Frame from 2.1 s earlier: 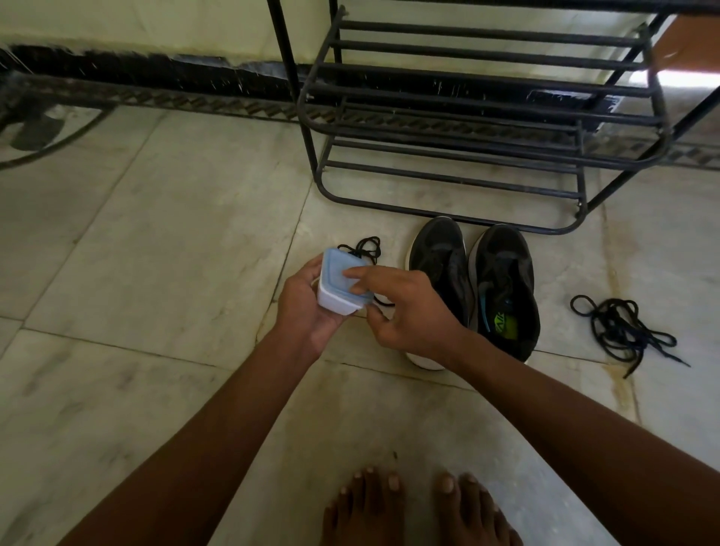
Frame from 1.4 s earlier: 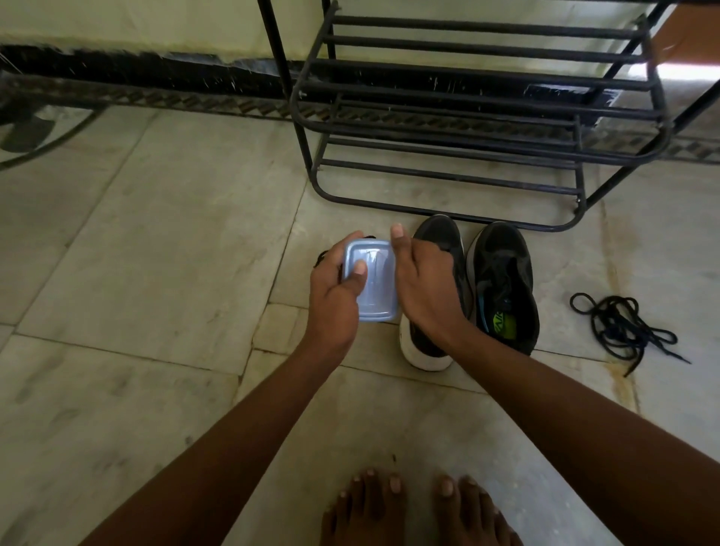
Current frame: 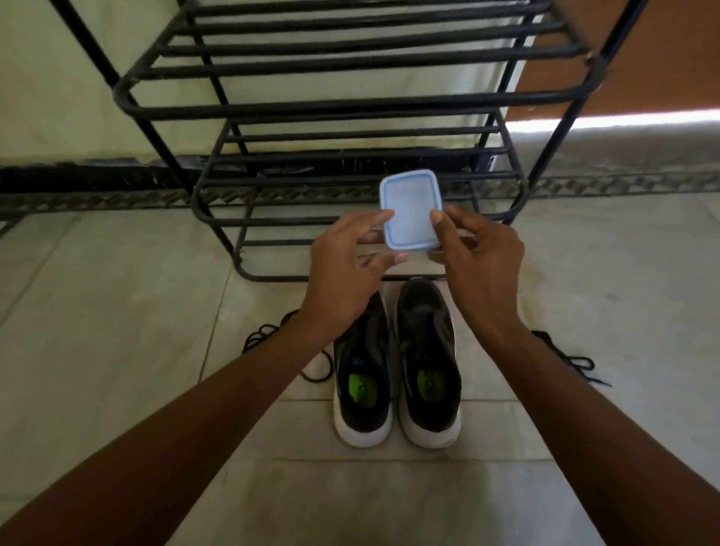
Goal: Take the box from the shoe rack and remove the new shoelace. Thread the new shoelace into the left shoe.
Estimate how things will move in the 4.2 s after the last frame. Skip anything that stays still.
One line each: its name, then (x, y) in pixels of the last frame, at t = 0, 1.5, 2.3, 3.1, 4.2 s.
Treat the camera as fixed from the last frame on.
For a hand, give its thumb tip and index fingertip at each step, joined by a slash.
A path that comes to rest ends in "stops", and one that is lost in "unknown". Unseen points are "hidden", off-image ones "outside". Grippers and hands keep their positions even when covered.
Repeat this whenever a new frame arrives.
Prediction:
small plastic box with blue lid: (411, 211) (457, 150) stops
black shoelace: hidden (279, 358) (272, 353) (226, 338) (229, 409)
left hand: (401, 258)/(387, 215) (361, 280)/(357, 271) (254, 367)/(263, 364) (250, 352)/(229, 307) (241, 440)/(240, 457)
right hand: (442, 209)/(444, 204) (408, 281)/(405, 269) (305, 360)/(286, 332) (242, 307)/(239, 295) (265, 295)/(266, 290)

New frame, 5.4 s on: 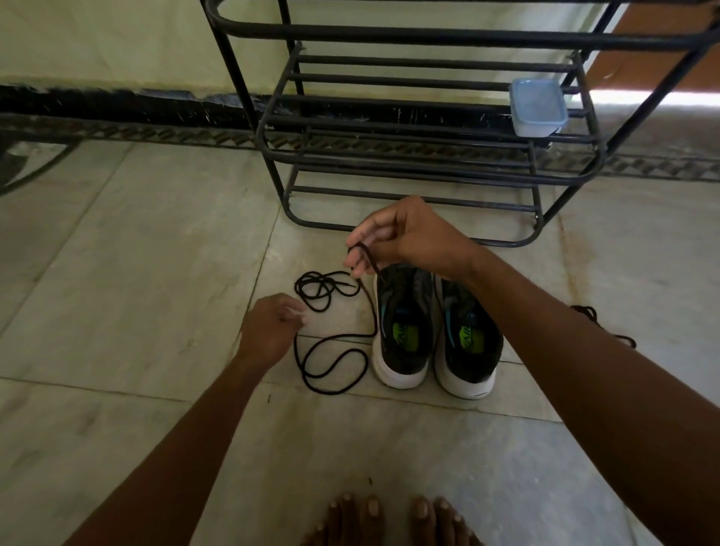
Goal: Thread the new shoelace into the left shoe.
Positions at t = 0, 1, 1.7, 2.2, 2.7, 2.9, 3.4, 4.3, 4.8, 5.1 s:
black shoelace: (347, 338) (352, 323) (354, 327) (355, 324) (321, 305) (316, 310) (355, 288) (320, 305) (358, 292) (333, 278)
left hand: (310, 319)/(305, 314) (338, 280)/(342, 270) (348, 278)/(352, 274) (348, 277)/(354, 274) (308, 233)/(311, 240) (311, 247)/(315, 253) (351, 291)/(361, 294) (318, 269)/(334, 275) (350, 298)/(360, 298) (323, 264)/(338, 268)
right hand: (369, 249)/(353, 248) (366, 275)/(367, 293) (359, 288)/(364, 307) (355, 295)/(367, 308) (324, 322)/(325, 334) (331, 327)/(342, 339) (363, 257)/(366, 266) (341, 309)/(350, 317) (354, 262)/(360, 266) (361, 270)/(353, 285)

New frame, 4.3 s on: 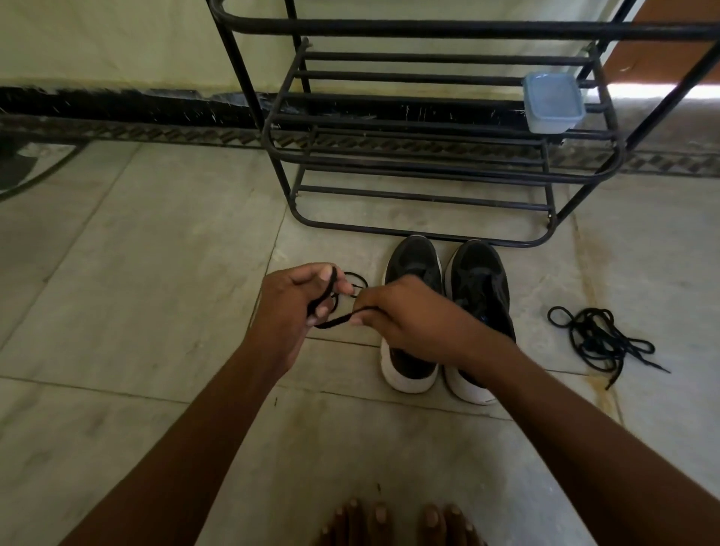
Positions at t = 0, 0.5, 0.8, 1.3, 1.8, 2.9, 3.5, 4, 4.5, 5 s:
black shoelace: (327, 310) (366, 297) (340, 282) (332, 294) (341, 301) (341, 364) (343, 356) (365, 371) (371, 361) (361, 367)
left hand: (325, 271)/(342, 278) (358, 302)/(368, 301) (330, 267)/(346, 270) (334, 264)/(348, 270) (342, 276)/(356, 270) (324, 303)/(324, 299) (314, 294)/(315, 282) (345, 303)/(353, 311) (378, 277)/(380, 284) (409, 275)/(416, 275)
right hand: (349, 313)/(359, 321) (363, 265)/(368, 269) (369, 273)/(361, 288) (364, 310)/(362, 324) (373, 312)/(370, 326) (338, 347)/(343, 318) (344, 312)/(342, 326) (374, 316)/(383, 340) (398, 305)/(407, 293) (423, 299)/(426, 286)

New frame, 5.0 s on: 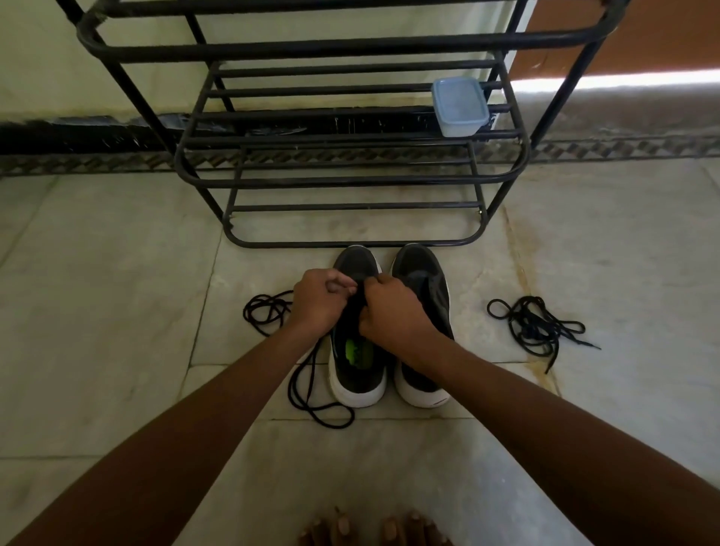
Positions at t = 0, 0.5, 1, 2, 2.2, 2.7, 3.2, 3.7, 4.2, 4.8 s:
black shoelace: (308, 388) (313, 402) (321, 408) (321, 408) (322, 408) (322, 410) (321, 411) (319, 406) (326, 381) (379, 285)
right hand: (362, 311)/(365, 297) (380, 295)/(379, 299) (380, 295)/(381, 298) (386, 278)/(386, 283) (383, 286)/(377, 271) (377, 279)/(374, 279) (372, 275)/(373, 266) (387, 257)/(388, 258) (395, 265)/(402, 262) (387, 256)/(402, 248)

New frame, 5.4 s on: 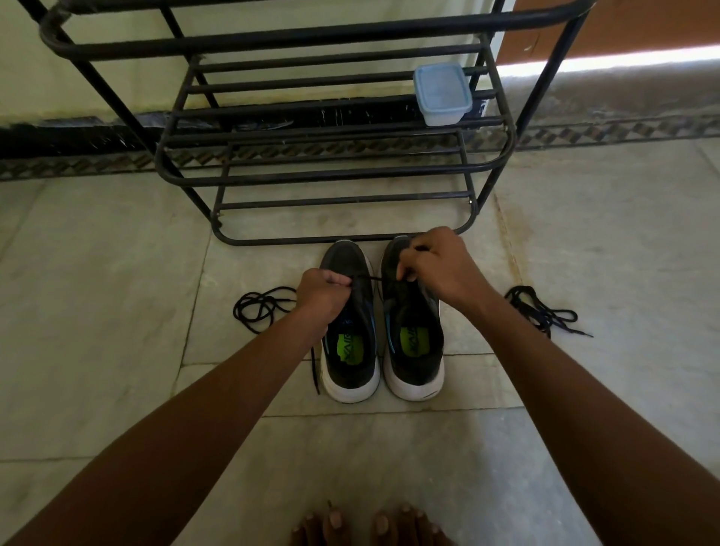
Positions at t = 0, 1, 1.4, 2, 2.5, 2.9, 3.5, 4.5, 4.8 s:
black shoelace: (374, 279) (312, 329) (273, 258) (329, 256) (325, 255) (359, 244) (340, 273) (333, 283) (335, 281)
left hand: (347, 286)/(352, 282) (299, 343)/(294, 350) (228, 237)/(234, 234) (272, 272)/(273, 269) (315, 258)/(307, 247) (349, 312)/(336, 274) (328, 283)/(331, 283) (327, 285)/(332, 281) (329, 288)/(331, 282)
right hand: (406, 254)/(402, 276) (356, 292)/(354, 286) (286, 303)/(276, 263) (378, 243)/(377, 229) (343, 255)/(339, 265) (356, 236)/(360, 255) (341, 259)/(337, 263) (341, 282)/(340, 278) (346, 277)/(344, 278)

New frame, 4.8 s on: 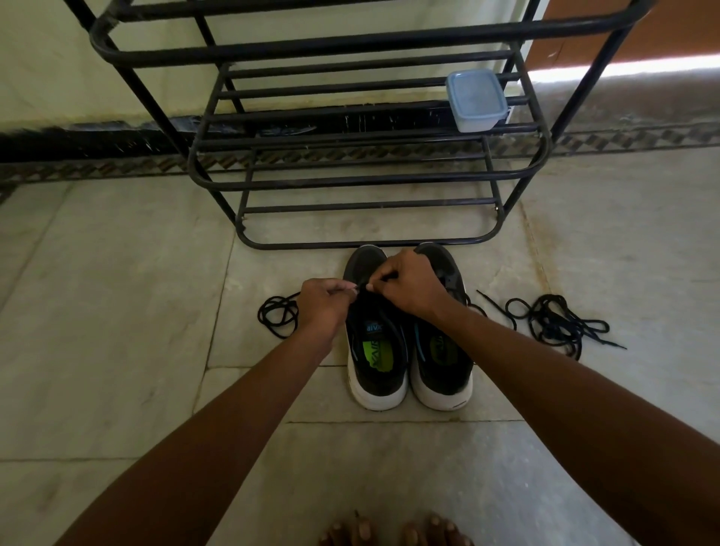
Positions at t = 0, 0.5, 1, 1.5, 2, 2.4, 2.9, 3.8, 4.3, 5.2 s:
right hand: (373, 283)/(371, 284) (371, 283)/(369, 287) (372, 287)/(367, 290) (379, 279)/(372, 282) (377, 280)/(373, 283) (371, 284)/(372, 288) (368, 284)/(366, 289) (373, 288)/(375, 286) (377, 278)/(378, 270) (370, 282)/(373, 272)

